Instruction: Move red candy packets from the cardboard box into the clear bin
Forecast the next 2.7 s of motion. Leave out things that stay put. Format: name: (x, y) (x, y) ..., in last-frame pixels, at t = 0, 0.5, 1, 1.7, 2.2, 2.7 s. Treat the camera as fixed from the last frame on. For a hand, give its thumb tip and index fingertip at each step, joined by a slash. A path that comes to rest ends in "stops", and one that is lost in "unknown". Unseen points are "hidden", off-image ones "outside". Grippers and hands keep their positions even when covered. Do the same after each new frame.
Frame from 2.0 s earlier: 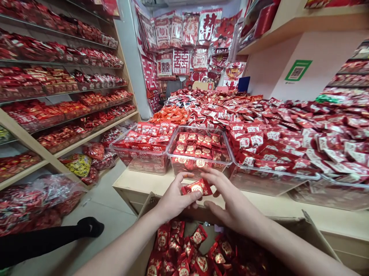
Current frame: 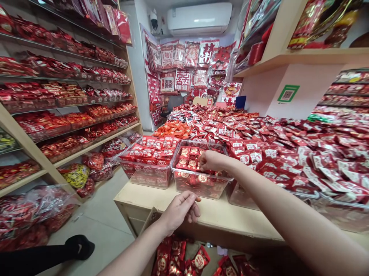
red candy packet: hidden hidden hidden (217, 222) (214, 215) (213, 218)
right hand: (203, 167)/(202, 168) outside outside (223, 216)/(227, 221) (219, 222)/(217, 208) (225, 220)/(211, 209)

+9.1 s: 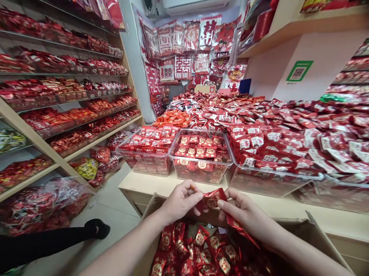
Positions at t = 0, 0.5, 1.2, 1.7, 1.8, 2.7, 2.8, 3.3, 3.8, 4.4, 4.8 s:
red candy packet: (212, 201) (207, 200) (209, 205) (207, 203) (202, 196) hidden hidden hidden hidden hidden hidden
red candy packet: (235, 222) (233, 222) (233, 232) (232, 231) (232, 231) (234, 242) (234, 243) (235, 244) (236, 246) (237, 249) hidden
left hand: (203, 194)/(199, 195) (206, 195)/(200, 181) (211, 202)/(203, 185) (209, 199)/(201, 181) (203, 191)/(195, 176) unknown
right hand: (218, 201)/(219, 205) (223, 201)/(217, 195) (216, 204)/(220, 213) (216, 203)/(217, 212) (215, 204)/(216, 216) (213, 215)/(217, 226) (212, 214)/(216, 225) (214, 218)/(218, 229) (214, 221)/(218, 231) (216, 226)/(218, 234) (216, 226)/(219, 234)

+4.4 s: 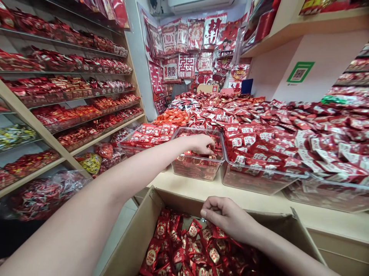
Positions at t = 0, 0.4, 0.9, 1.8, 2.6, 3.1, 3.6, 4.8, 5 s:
red candy packet: (220, 232) hidden hidden (219, 195) (210, 194) (207, 193) (202, 192) (200, 200) (203, 201)
left hand: (212, 155)/(213, 152) (211, 158)/(209, 154) (213, 149)/(212, 149) (216, 150)/(214, 153) (204, 151)/(214, 148) (197, 144)/(203, 138) (203, 195)/(207, 193) (201, 199)/(200, 186) (197, 192)/(199, 184)
right hand: (203, 213)/(205, 220) (203, 214)/(206, 220) (203, 214)/(205, 221) (221, 183)/(223, 181) (217, 184)/(218, 186) (215, 188)/(218, 190) (213, 187)/(215, 192) (205, 200)/(205, 192) (207, 201)/(209, 196)

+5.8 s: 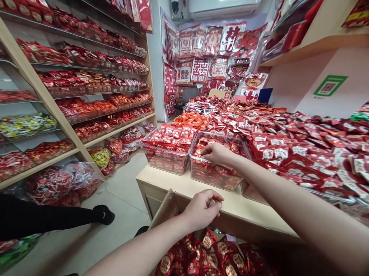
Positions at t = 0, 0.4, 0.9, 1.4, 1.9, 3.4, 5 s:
red candy packet: hidden hidden hidden hidden (223, 233) (230, 193) hidden
left hand: (222, 204)/(224, 201) (222, 205)/(225, 205) (224, 255)/(229, 251) (193, 271)/(195, 260) (225, 225)/(224, 226) (215, 191)/(212, 183) outside/(210, 261)
right hand: (203, 158)/(201, 157) (206, 158)/(203, 159) (231, 223)/(223, 232) outside/(222, 255) (223, 253)/(224, 256) (233, 193)/(240, 181) outside/(229, 270)

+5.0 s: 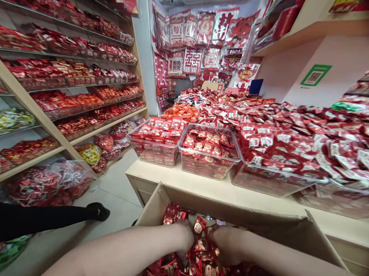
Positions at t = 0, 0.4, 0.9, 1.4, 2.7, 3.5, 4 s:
red candy packet: hidden hidden hidden (209, 201) (211, 189) (212, 200) (198, 143)
red candy packet: hidden hidden hidden hidden hidden (221, 216) (212, 147)
left hand: (196, 265)/(201, 247) (182, 261)/(187, 257) (195, 244)/(197, 245) (207, 187)/(202, 183) (209, 196)/(207, 174) (220, 206)/(217, 184) (196, 151)/(199, 150)
right hand: (226, 265)/(217, 253) (226, 256)/(213, 234) (222, 257)/(210, 230) (209, 218)/(200, 219) (215, 196)/(212, 181) (219, 196)/(217, 196) (222, 139)/(221, 140)

